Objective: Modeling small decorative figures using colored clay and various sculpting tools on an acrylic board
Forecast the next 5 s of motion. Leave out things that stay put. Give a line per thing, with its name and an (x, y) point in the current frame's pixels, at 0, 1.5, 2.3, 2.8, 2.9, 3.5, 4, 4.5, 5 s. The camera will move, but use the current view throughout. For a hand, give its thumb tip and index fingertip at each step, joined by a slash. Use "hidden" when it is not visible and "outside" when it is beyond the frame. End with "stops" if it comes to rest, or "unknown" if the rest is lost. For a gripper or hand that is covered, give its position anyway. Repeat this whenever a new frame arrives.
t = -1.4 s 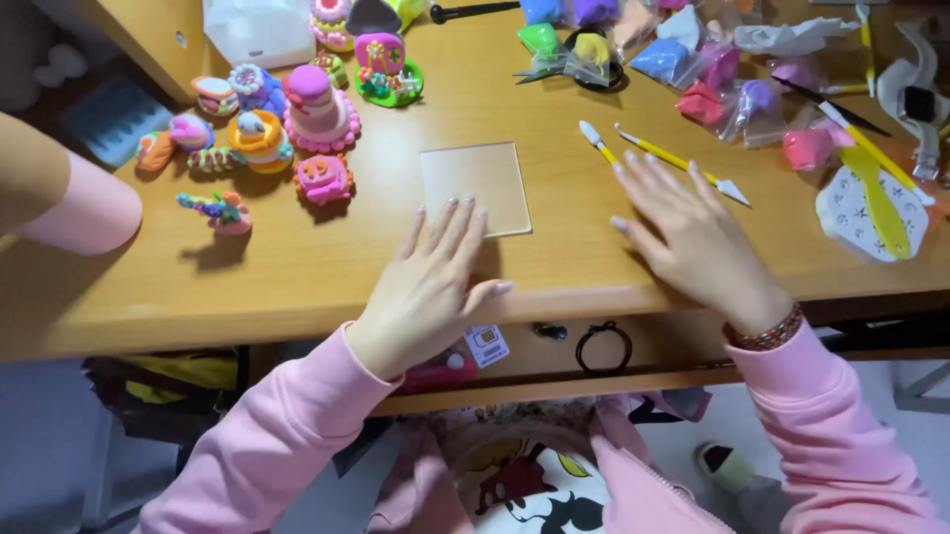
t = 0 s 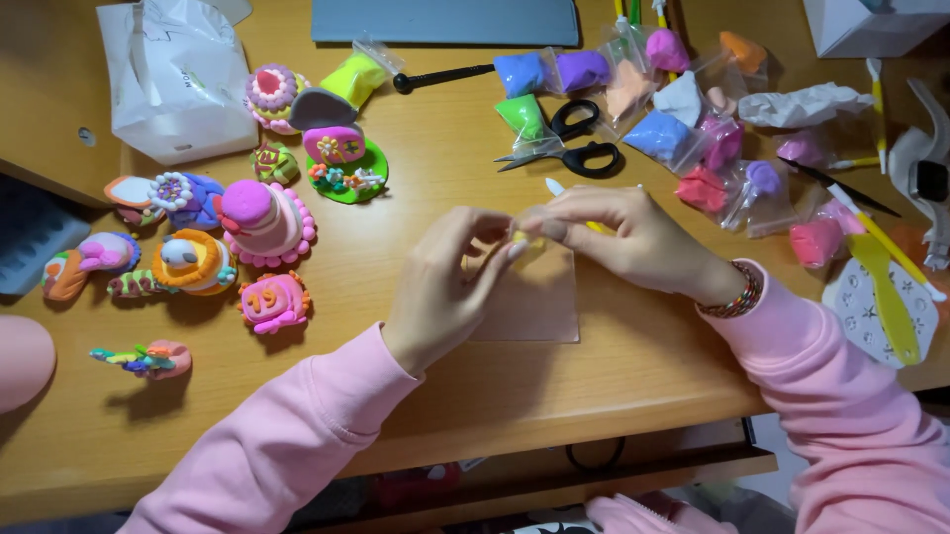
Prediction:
small bag of yellow clay: (527, 243) (422, 146) stops
small bag of green clay: (525, 123) (522, 124) (491, 234) (471, 223) (470, 228) (489, 248) (494, 282) (503, 256) (507, 277)
left hand: (522, 249)/(514, 225) (456, 210)/(445, 168) (499, 240)/(510, 225) (491, 229)/(488, 197) (497, 237)/(486, 193) (504, 250)/(516, 222) (498, 243)/(505, 239) (517, 269)/(514, 219) (534, 291)/(519, 199)
right hand: (548, 224)/(531, 236) (542, 140)/(511, 105) (532, 235)/(534, 207) (519, 243)/(504, 198) (521, 255)/(493, 205) (546, 244)/(533, 217) (522, 276)/(538, 281) (529, 255)/(542, 271) (527, 244)/(538, 265)

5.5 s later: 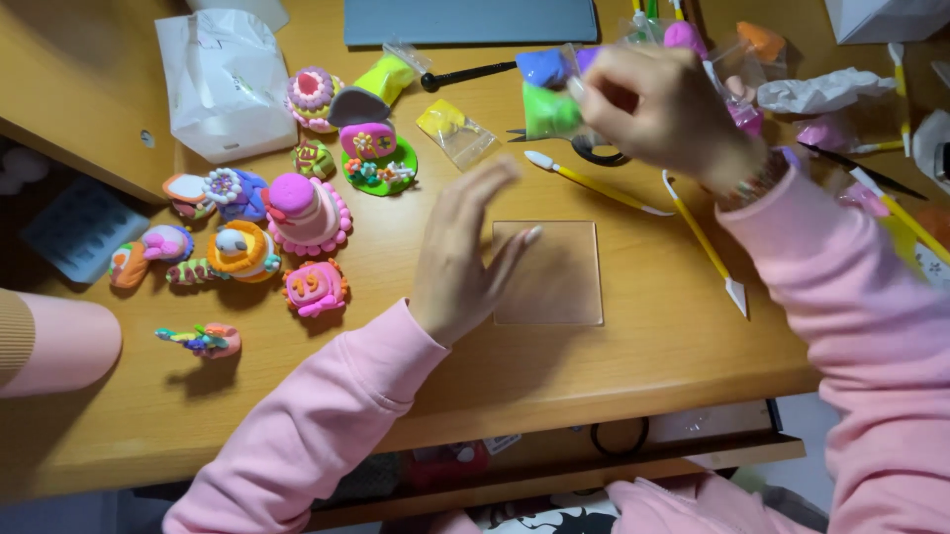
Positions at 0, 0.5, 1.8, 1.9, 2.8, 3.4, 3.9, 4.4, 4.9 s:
small bag of yellow clay: (453, 132) (453, 132) (548, 206) (556, 222) (544, 269) (547, 271) (533, 231) (523, 219) (531, 219)
small bag of green clay: (554, 108) (483, 85) stops
left hand: (533, 227)/(513, 175) (566, 297)/(572, 284) (529, 229)/(535, 232) (528, 233)/(535, 239) (556, 267)/(527, 274) (553, 264)/(533, 290) (517, 226)/(510, 180) (495, 217)/(507, 220) (505, 219)/(511, 231)
right hand: (576, 84)/(602, 108) (486, 136)/(467, 115) (538, 219)/(532, 156) (553, 198)/(531, 184) (529, 292)/(544, 272) (554, 283)/(572, 287) (563, 241)/(591, 196) (575, 229)/(559, 216) (573, 221)/(571, 216)

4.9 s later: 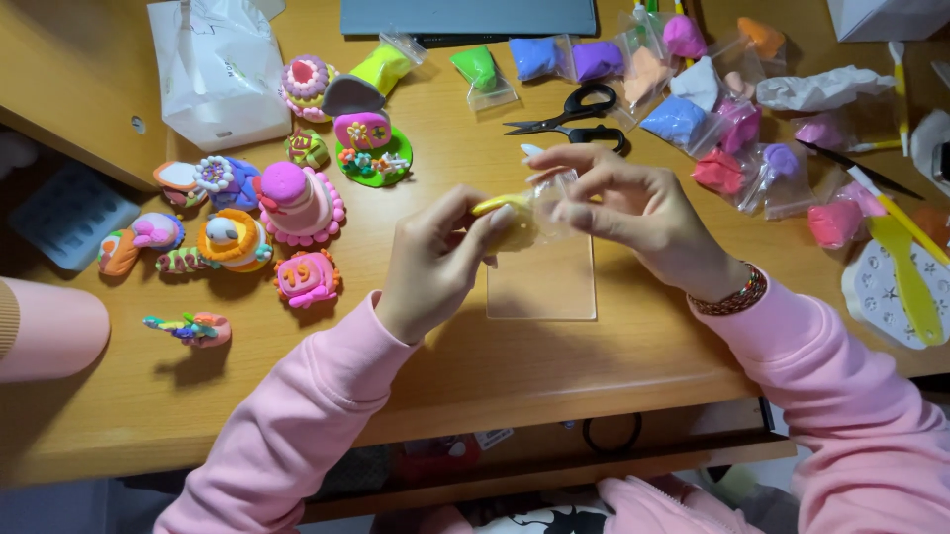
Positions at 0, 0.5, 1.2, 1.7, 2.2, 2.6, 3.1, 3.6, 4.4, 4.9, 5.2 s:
small bag of yellow clay: (525, 212) (525, 234) (529, 234) (527, 231) (524, 227) (524, 216) (520, 214) (508, 194) (516, 193) (486, 182) (486, 182)
small ball of yellow clay: hidden hidden hidden hidden (550, 239) (555, 221) (591, 206) (607, 163) (568, 181) hidden hidden
left hand: (499, 211)/(505, 224) (519, 226)/(526, 239) (511, 221)/(521, 229) (509, 217)/(519, 231) (504, 211)/(508, 222) (500, 205)/(502, 215) (494, 208)/(497, 213) (473, 195)/(481, 196) (528, 169)/(530, 150) (486, 131)/(594, 124) (485, 103)/(573, 82)
right hand: (567, 214)/(565, 210) (543, 250)/(533, 215) (533, 268)/(534, 240) (532, 272)/(534, 240) (529, 266)/(536, 242) (536, 244)/(562, 215) (552, 236)/(576, 206) (585, 172)/(575, 173) (568, 194)/(557, 186) (512, 324)/(501, 224) (518, 366)/(498, 233)

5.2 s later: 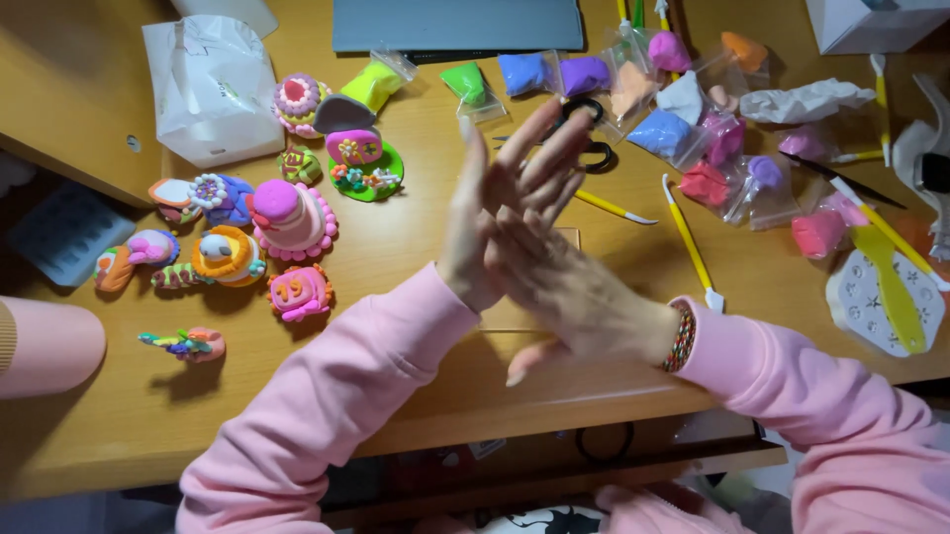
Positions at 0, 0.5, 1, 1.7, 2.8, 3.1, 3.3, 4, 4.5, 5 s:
left hand: (471, 126)/(559, 102) (475, 136)/(565, 87) (467, 182)/(577, 165) (441, 178)/(540, 153) (419, 174)/(521, 143) (423, 175)/(528, 147) (452, 181)/(551, 165) (443, 183)/(543, 161) (420, 173)/(523, 142) (447, 182)/(545, 159)
right hand: (508, 382)/(486, 252) (499, 402)/(479, 262) (499, 362)/(464, 252) (525, 318)/(495, 233) (532, 344)/(509, 274) (539, 333)/(516, 255) (523, 318)/(489, 257) (535, 312)/(498, 248) (547, 333)/(514, 271) (518, 303)/(504, 236)

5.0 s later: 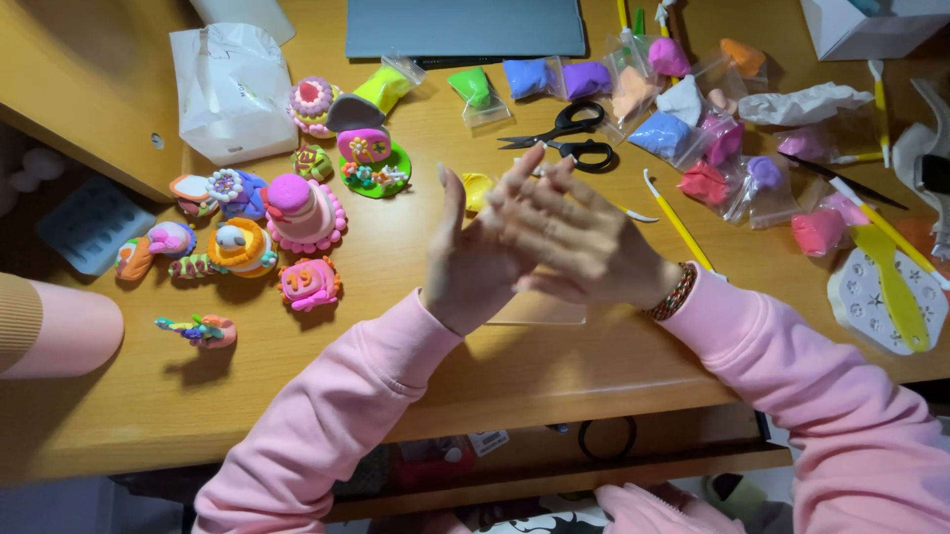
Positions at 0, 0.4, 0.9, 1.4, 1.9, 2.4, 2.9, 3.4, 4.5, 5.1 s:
small ball of yellow clay: (514, 239) (518, 238) (526, 262) (512, 253) (497, 244) (503, 238) (509, 233) hidden hidden hidden
left hand: (449, 170)/(543, 151) (459, 173)/(551, 160) (451, 180)/(548, 162) (456, 186)/(557, 171) (413, 162)/(534, 143) (436, 178)/(545, 164) (427, 171)/(531, 148) (427, 167)/(532, 144) (436, 176)/(538, 153) (433, 173)/(533, 148)
right hand: (515, 286)/(502, 220) (536, 264)/(520, 222) (531, 282)/(526, 243) (513, 256)/(500, 229) (524, 335)/(501, 282) (515, 330)/(482, 270) (541, 301)/(513, 236) (508, 340)/(478, 275) (519, 305)/(489, 242) (510, 325)/(476, 271)

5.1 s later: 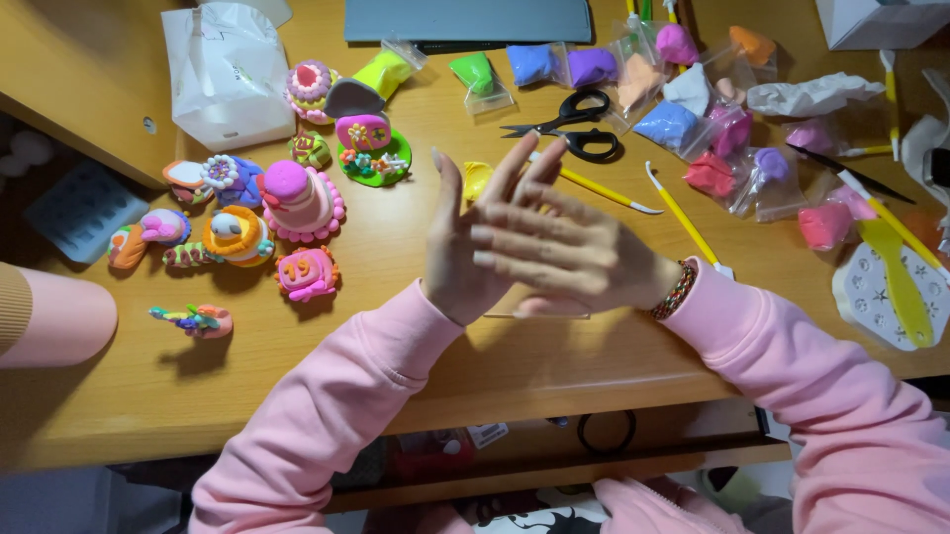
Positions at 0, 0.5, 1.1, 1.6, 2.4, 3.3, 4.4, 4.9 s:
small ball of yellow clay: hidden (531, 245) (477, 149) (532, 205) (526, 240) (527, 251) hidden (504, 245)
yellow plastic spatula: (897, 276) (897, 276) (897, 276) (897, 276) (906, 271) (614, 212) (578, 182) (594, 175)
left hand: (433, 159)/(536, 135) (472, 172)/(570, 169) (468, 144)/(479, 147) (527, 206)/(526, 201) (534, 243)/(532, 238) (528, 244)/(524, 243) (495, 246)/(521, 217) (496, 246)/(511, 229)
right hand: (511, 315)/(477, 260) (516, 264)/(513, 222) (696, 92)/(679, 67) (941, 258)/outside (884, 302)/(933, 299) (614, 195)/(599, 191) (550, 146)/(566, 193) (581, 134)/(578, 181)

